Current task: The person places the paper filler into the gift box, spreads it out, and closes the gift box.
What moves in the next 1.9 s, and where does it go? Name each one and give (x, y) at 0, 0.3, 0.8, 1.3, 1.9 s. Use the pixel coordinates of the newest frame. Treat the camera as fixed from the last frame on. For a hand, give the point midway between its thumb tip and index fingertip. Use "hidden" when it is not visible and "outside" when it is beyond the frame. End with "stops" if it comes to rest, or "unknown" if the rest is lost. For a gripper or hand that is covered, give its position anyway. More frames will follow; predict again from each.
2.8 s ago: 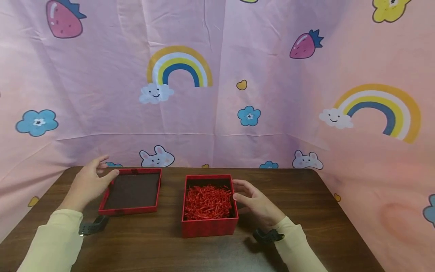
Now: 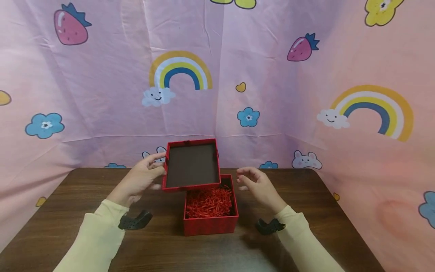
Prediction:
red gift box lid with ribbon bow: (192, 165) (205, 167) (210, 158) (212, 156) (213, 168)
left hand: (160, 160) (173, 161) (177, 156) (177, 158) (183, 173)
right hand: (230, 174) (226, 168) (228, 159) (229, 156) (229, 174)

